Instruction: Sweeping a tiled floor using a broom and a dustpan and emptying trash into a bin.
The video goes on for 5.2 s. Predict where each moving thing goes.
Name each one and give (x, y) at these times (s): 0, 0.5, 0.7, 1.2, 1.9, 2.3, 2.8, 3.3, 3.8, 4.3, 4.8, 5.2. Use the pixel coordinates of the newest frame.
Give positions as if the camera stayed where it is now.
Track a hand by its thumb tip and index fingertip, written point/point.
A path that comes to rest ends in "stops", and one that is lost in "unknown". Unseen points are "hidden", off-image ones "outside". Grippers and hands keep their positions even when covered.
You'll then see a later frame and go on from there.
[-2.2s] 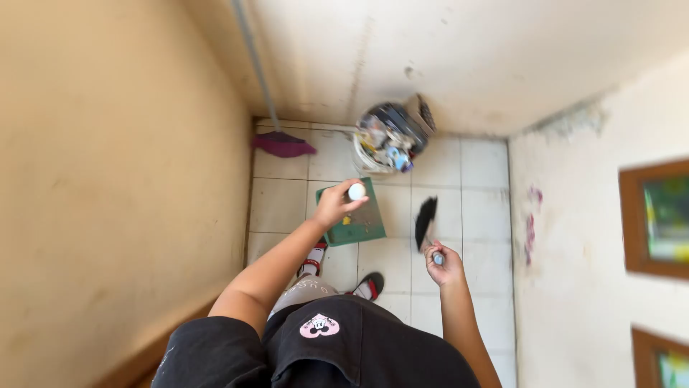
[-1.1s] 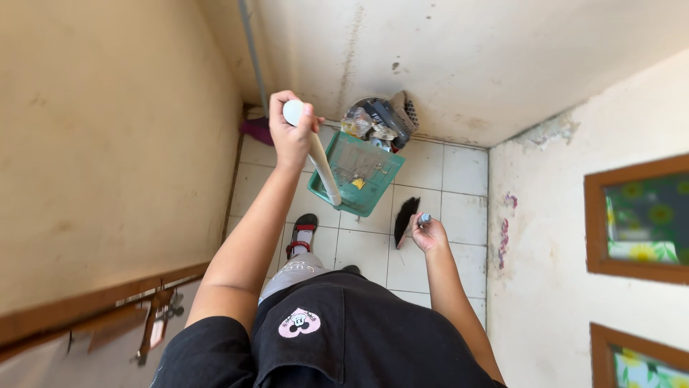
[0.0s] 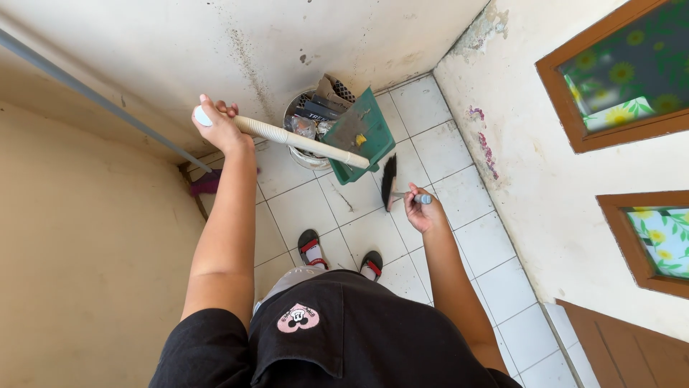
green long-handled dustpan: (358, 142) (357, 129) (360, 122) (366, 97) (356, 83) (340, 81) (360, 73) (347, 83) (386, 99) (408, 141) (418, 128) (394, 140)
black-bristled broom with gray handle: (395, 193) (390, 190) (390, 189) (389, 187) (387, 186) (387, 188) (387, 191) (386, 189) (390, 200) (452, 157) (481, 106) (453, 131)
left hand: (201, 97)/(207, 104) (179, 102)/(189, 109) (172, 106)/(182, 109) (159, 125)/(176, 130) (174, 149)/(198, 145) (180, 158)/(202, 152) (181, 155)/(204, 150) (184, 162)/(208, 158) (198, 126)/(215, 132) (353, 105)/(339, 107) (422, 140)/(414, 129) (385, 167)/(381, 160)
right hand: (414, 187)/(410, 185) (413, 187)/(409, 184) (411, 187)/(408, 184) (409, 186)/(407, 185) (404, 190)/(403, 187) (401, 192)/(399, 189) (401, 196)/(398, 193) (401, 198)/(398, 194) (406, 224)/(403, 228) (444, 216)/(447, 211) (480, 151)/(489, 150) (479, 191)/(479, 184)

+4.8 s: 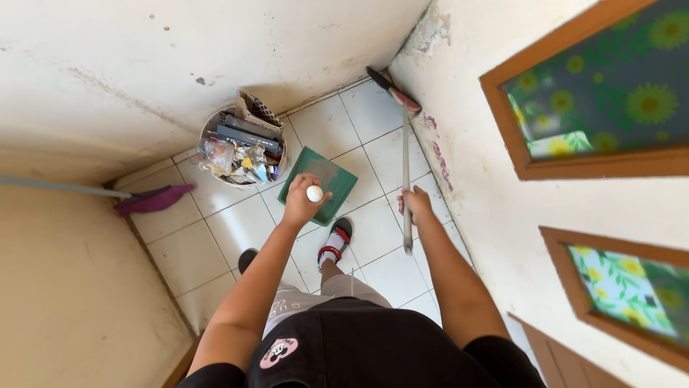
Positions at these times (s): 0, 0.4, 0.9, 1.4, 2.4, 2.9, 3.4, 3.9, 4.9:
green long-handled dustpan: (323, 183) (309, 182) (300, 219) (294, 234) (280, 285) (291, 270) (304, 270) (309, 261) (309, 260)
black-bristled broom with gray handle: (406, 140) (378, 166) (356, 158) (362, 155) (366, 183) (382, 213) (402, 227) (410, 187) (395, 182)
left hand: (329, 195)/(318, 185) (300, 213)/(295, 206) (287, 240)/(283, 230) (282, 265)/(279, 255) (265, 324)/(258, 318) (282, 310)/(272, 302) (291, 304)/(280, 298) (299, 293)/(288, 287) (301, 302)/(290, 299)
right hand: (403, 190)/(415, 185) (401, 233)/(403, 223) (387, 227)/(387, 211) (407, 232)/(407, 216) (389, 238)/(388, 231) (429, 293)/(429, 279) (427, 297)/(428, 286) (430, 253)/(432, 241) (416, 238)/(417, 232)

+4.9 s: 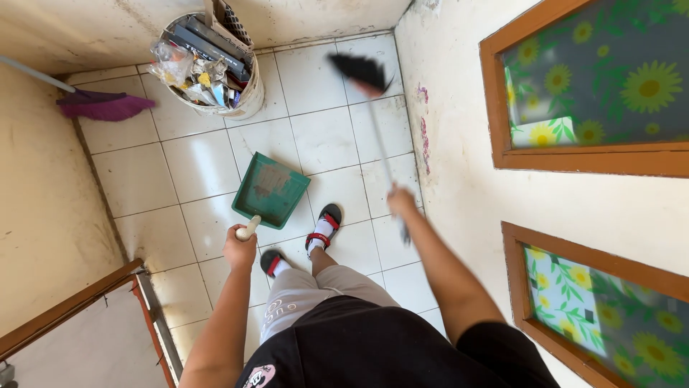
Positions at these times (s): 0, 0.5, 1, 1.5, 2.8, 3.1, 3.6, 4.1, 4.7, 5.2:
green long-handled dustpan: (270, 192) (264, 193) (266, 194) (281, 196) (276, 220) (271, 225) (273, 239) (274, 253) (292, 291) (292, 307)
black-bristled broom with gray handle: (378, 129) (356, 123) (348, 176) (406, 148) (383, 227) (411, 240) (396, 254) (366, 286) (381, 322) (408, 330)
left hand: (254, 233)/(243, 228) (249, 234)/(237, 229) (250, 235)/(239, 228) (254, 235)/(244, 226) (245, 242)/(238, 230) (242, 250)/(235, 237) (243, 260)/(236, 246) (248, 278)/(241, 266) (256, 320)/(251, 309) (257, 334)/(253, 322)
right hand: (388, 193)/(391, 188) (391, 208)/(393, 194) (386, 253)/(387, 238) (406, 207)/(409, 199) (383, 312)/(387, 300) (396, 291)/(394, 287) (381, 332)/(386, 320) (358, 357)/(362, 345) (359, 387)/(365, 374) (377, 383)/(384, 372)

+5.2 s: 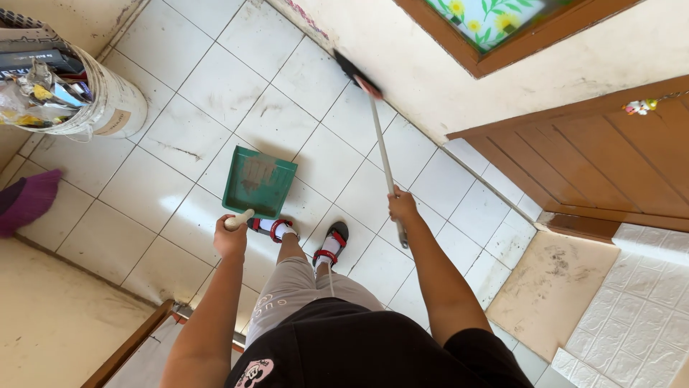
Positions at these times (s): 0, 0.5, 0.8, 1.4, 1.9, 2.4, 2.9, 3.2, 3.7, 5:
green long-handled dustpan: (258, 184) (263, 188) (266, 185) (271, 189) (280, 187) (270, 189) (278, 185) (285, 183) (268, 201) (131, 208)
black-bristled broom with gray handle: (380, 133) (364, 157) (389, 161) (397, 161) (350, 149) (381, 139) (411, 198) (405, 196) (364, 177) (225, 155)
left hand: (245, 224)/(233, 217) (248, 223)/(236, 215) (251, 225)/(240, 217) (256, 225)/(245, 218) (259, 224)/(247, 217) (255, 226)/(244, 220) (260, 219)/(249, 211) (262, 223)/(252, 215) (242, 233)/(231, 224) (111, 253)/(99, 248)
right hand: (387, 196)/(391, 187) (393, 232)/(396, 220) (390, 216)/(389, 223) (401, 227)/(404, 219) (372, 222)/(376, 207) (385, 204)/(389, 193) (419, 275)/(424, 262) (391, 250)/(393, 247) (374, 248)/(379, 238) (261, 221)/(266, 211)

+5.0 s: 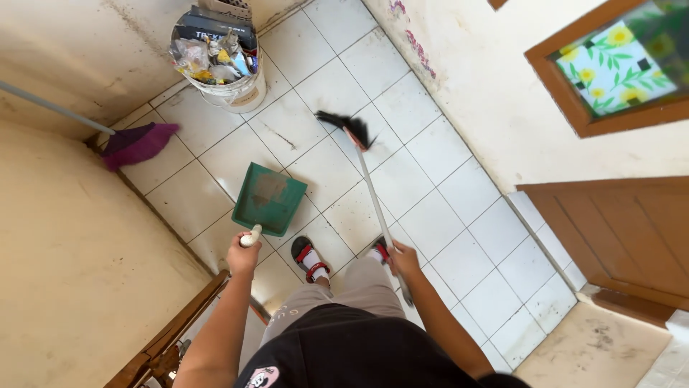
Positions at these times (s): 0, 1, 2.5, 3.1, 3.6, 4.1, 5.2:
green long-handled dustpan: (268, 202) (292, 150) (326, 88) (318, 92) stops
black-bristled broom with gray handle: (368, 181) (381, 116) (419, 22) (408, 10) (407, 4) (410, 17) (408, 17)
white bucket full of trash: (219, 57) (219, 57) (219, 57) (219, 57) (209, 24) (265, 8) outside
left hand: (259, 242)/(249, 235) (296, 168)/(285, 161) (332, 100)/(319, 90) (236, 69)/(239, 75) (224, 49)/(225, 52) (259, 38)/(256, 38) outside
right hand: (388, 248)/(389, 239) (428, 187)/(426, 176) (456, 13)/(442, 16) outside outside (435, 10)/(429, 14) (426, 22)/(419, 13)

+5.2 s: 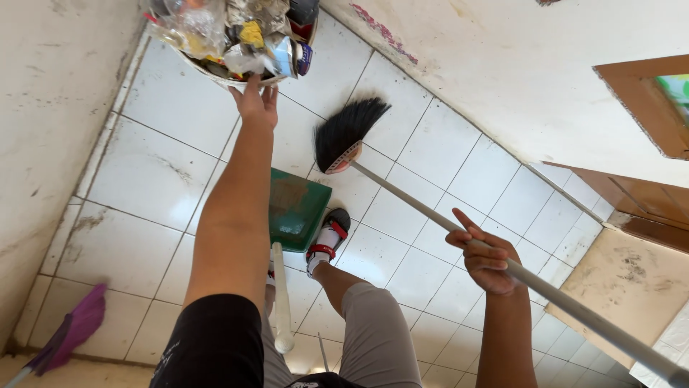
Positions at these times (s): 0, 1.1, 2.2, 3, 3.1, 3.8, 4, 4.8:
green long-handled dustpan: (293, 212) (292, 207) (275, 265) (238, 353) (237, 371) outside outside outside
black-bristled broom with gray handle: (436, 217) (369, 269) (282, 256) (203, 305) (164, 310) (191, 355) (216, 337) (235, 362)
white bucket full of trash: (237, 32) (260, 1) stops
left hand: (255, 78)/(227, 87) (309, 306)/(276, 287) (308, 385)/(291, 385) outside outside outside outside outside
right hand: (472, 228)/(454, 212) (412, 373)/(414, 325) (410, 310)/(400, 281) (363, 330)/(346, 311) (306, 320)/(289, 306) (324, 363)/(307, 352) (317, 350)/(299, 333) (345, 363)/(323, 348)

